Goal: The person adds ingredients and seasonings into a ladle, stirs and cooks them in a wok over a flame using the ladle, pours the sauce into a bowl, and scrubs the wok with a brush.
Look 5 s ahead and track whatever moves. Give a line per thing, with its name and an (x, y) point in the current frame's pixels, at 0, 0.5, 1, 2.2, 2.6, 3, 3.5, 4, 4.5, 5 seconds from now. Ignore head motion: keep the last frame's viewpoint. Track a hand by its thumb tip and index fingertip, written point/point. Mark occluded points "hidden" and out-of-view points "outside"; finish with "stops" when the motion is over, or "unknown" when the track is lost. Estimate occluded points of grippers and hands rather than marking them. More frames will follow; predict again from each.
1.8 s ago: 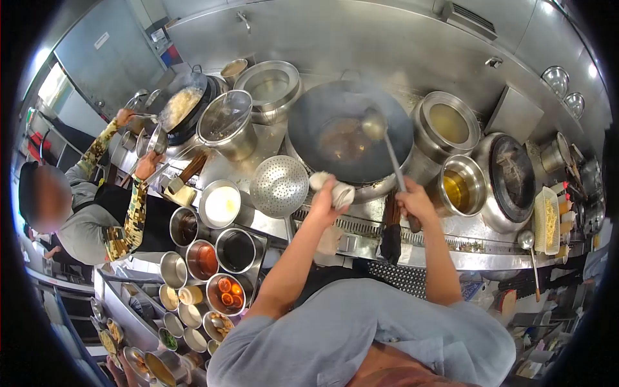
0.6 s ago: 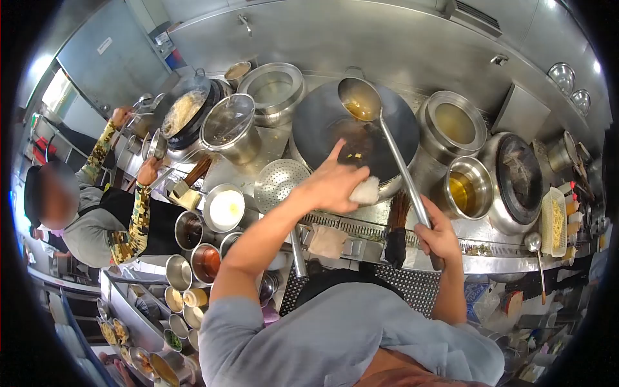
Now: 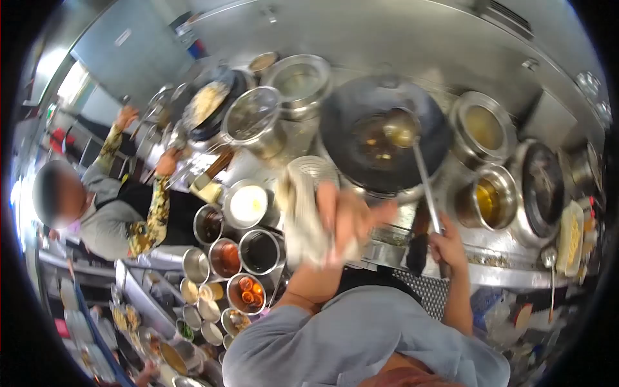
long steel ladle with wooden handle: (423, 174) (428, 164) (419, 167) (287, 215) (276, 224) (271, 228) (268, 234) (389, 178) (408, 183) (419, 175)
off-white cloth: (308, 218) (256, 286) (319, 266) (241, 238) (248, 235) (248, 235) (251, 233) (249, 265) (306, 256) (348, 233)
left hand: (297, 216)/(325, 223) (266, 304)/(285, 292) (304, 258)/(327, 244) (231, 224)/(230, 225) (235, 223)/(234, 226) (234, 224)/(234, 226) (236, 223)/(237, 225) (233, 251)/(244, 241) (292, 244)/(315, 239) (330, 213)/(353, 216)
right hand: (433, 237)/(434, 211) (435, 214)/(437, 188) (426, 213)/(424, 189) (323, 254)/(316, 231) (308, 256)/(300, 237) (301, 257)/(292, 247) (300, 259)/(291, 249) (407, 241)/(399, 216) (421, 215)/(418, 207) (421, 215)/(419, 203)

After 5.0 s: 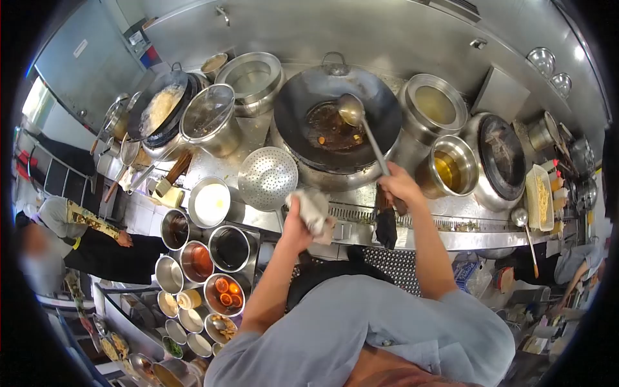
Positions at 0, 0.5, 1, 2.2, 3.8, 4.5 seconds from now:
long steel ladle with wooden handle: (375, 148) (387, 144) (402, 172) (375, 149) (411, 165) (362, 174)
off-white cloth: (314, 213) (330, 184) (325, 169) (292, 222) (331, 178) (334, 182)
large black wok: (338, 120) (340, 127) (344, 120) (330, 116) (341, 134) (349, 126)
left hand: (293, 195)/(317, 196) (333, 177)/(333, 171) (327, 163)/(328, 164) (286, 211)/(303, 210) (335, 173)/(340, 174) (338, 182)/(341, 181)
right hand: (383, 185)/(379, 174) (392, 194)/(391, 177) (398, 224)/(406, 212) (385, 192)/(384, 177) (424, 183)/(431, 192) (378, 182)/(367, 187)

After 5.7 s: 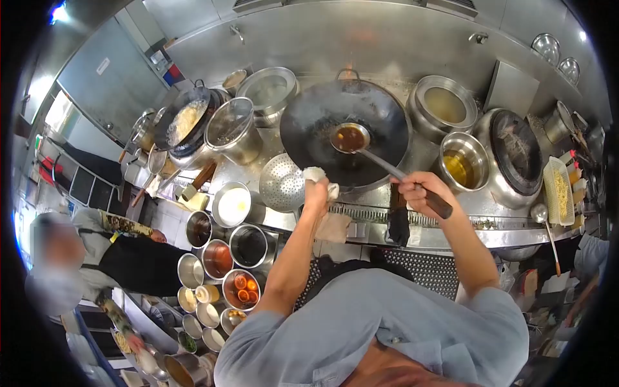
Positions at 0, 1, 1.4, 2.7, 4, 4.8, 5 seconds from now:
long steel ladle with wooden handle: (385, 165) (389, 139) (398, 133) (293, 373) outside outside outside
off-white cloth: (320, 181) (350, 218) hidden outside outside outside outside
left hand: (326, 180)/(323, 176) (354, 217)/(357, 216) (396, 261)/(394, 263) outside outside outside outside
right hand: (408, 176)/(399, 178) (415, 158)/(399, 155) (435, 146)/(418, 147) (326, 373)/(314, 363) outside outside outside

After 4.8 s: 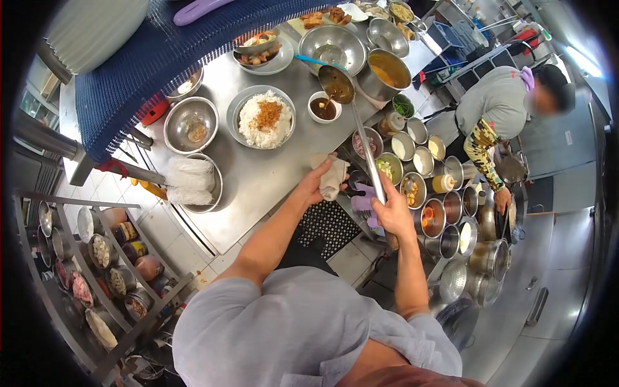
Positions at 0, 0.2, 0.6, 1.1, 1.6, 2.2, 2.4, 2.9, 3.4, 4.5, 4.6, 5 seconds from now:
long steel ladle with wooden handle: (366, 147) (372, 139) (356, 153) (365, 150) (363, 147) (370, 155) (457, 209) outside outside outside outside outside
off-white cloth: (332, 176) (341, 172) (360, 158) (354, 162) (354, 162) (357, 165) (378, 235) (434, 314) (453, 314) (452, 314) (451, 314) (462, 273)
large black wok: (458, 322) (458, 322) (458, 322) (458, 322) (458, 322) (458, 322) (458, 322) (458, 322) (455, 337) stops
left hand: (328, 160)/(339, 159) (335, 152)/(349, 158) (349, 135)/(366, 142) (346, 137)/(362, 144) (349, 135)/(367, 144) (358, 148)/(371, 156) (385, 219)/(392, 236) (445, 309)/(436, 318) (455, 317)/(454, 316) (453, 318)/(453, 314) (452, 318)/(452, 315) (467, 277)/(465, 278)
right hand: (375, 202)/(381, 174) (380, 206)/(387, 176) (369, 208)/(374, 179) (368, 211)/(376, 180) (367, 207)/(375, 176) (370, 212)/(374, 186) (434, 269)/(442, 243) outside outside outside outside outside

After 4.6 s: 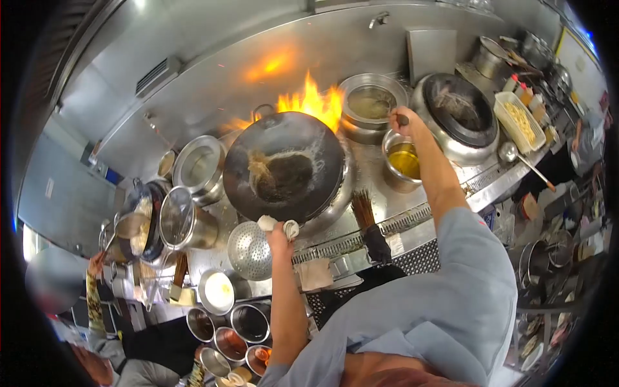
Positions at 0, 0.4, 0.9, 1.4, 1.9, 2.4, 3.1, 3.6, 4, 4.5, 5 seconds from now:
long steel ladle with wooden handle: (390, 112) (395, 117) (339, 200) (276, 229) (269, 233) (265, 234) (260, 229) (230, 263) (243, 266) (248, 271) (248, 267)
off-white cloth: (279, 226) (244, 277) (287, 233) (261, 247) (256, 250) (256, 254) (287, 262) (267, 290) (275, 282) (277, 291) (259, 303)
bamboo wok brush with black-wrapped handle: (370, 227) (370, 227) (370, 227) (368, 227) (284, 173) (278, 188) (288, 164) (274, 198) (275, 187) (285, 180) (290, 176)
left hand: (281, 221)/(277, 220) (238, 269)/(239, 261) (279, 228)/(302, 212) (249, 243)/(267, 233) (245, 245)/(259, 236) (247, 251)/(259, 245) (289, 274)/(278, 260) (271, 298)/(257, 290) (279, 290)/(267, 286) (286, 296)/(268, 291) (262, 303)/(261, 297)
right hand: (389, 114)/(390, 116) (401, 124)/(406, 129) (341, 210)/(344, 213) (372, 244)/(376, 224) (296, 180)/(292, 165) (286, 183)/(282, 171) (299, 167)/(296, 151) (280, 208)/(276, 191) (282, 197)/(281, 183) (292, 187)/(290, 175) (300, 185)/(298, 174)

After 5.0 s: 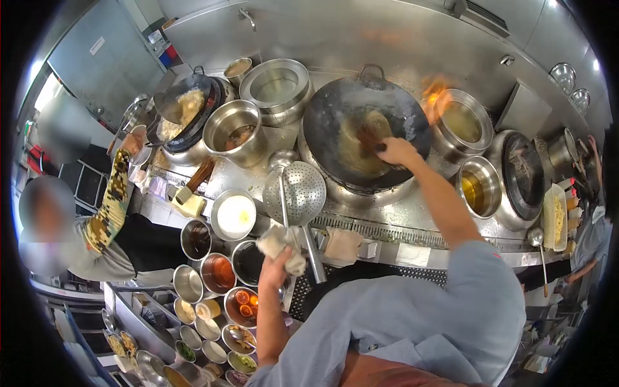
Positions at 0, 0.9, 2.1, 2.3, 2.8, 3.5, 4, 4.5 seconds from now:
off-white cloth: (282, 249) (294, 279) (298, 270) (284, 295) (291, 273) (351, 186) (344, 188) (329, 167)
bamboo wok brush with black-wrapped handle: (374, 143) (386, 112) (352, 129) (385, 149) (386, 156) (407, 116) (401, 165) (434, 224)
left hand: (288, 250)/(287, 243) (297, 276)/(296, 267) (308, 270)/(303, 262) (291, 290)/(287, 281) (296, 270)/(292, 260) (357, 183)/(355, 180) (345, 184)/(341, 180) (335, 169)/(316, 161)
right hand: (382, 156)/(383, 145) (389, 127)/(391, 120) (358, 143)/(361, 133) (397, 163)/(397, 153) (400, 169)/(403, 161) (416, 132)/(416, 129) (411, 174)/(411, 165) (432, 240)/(435, 227)

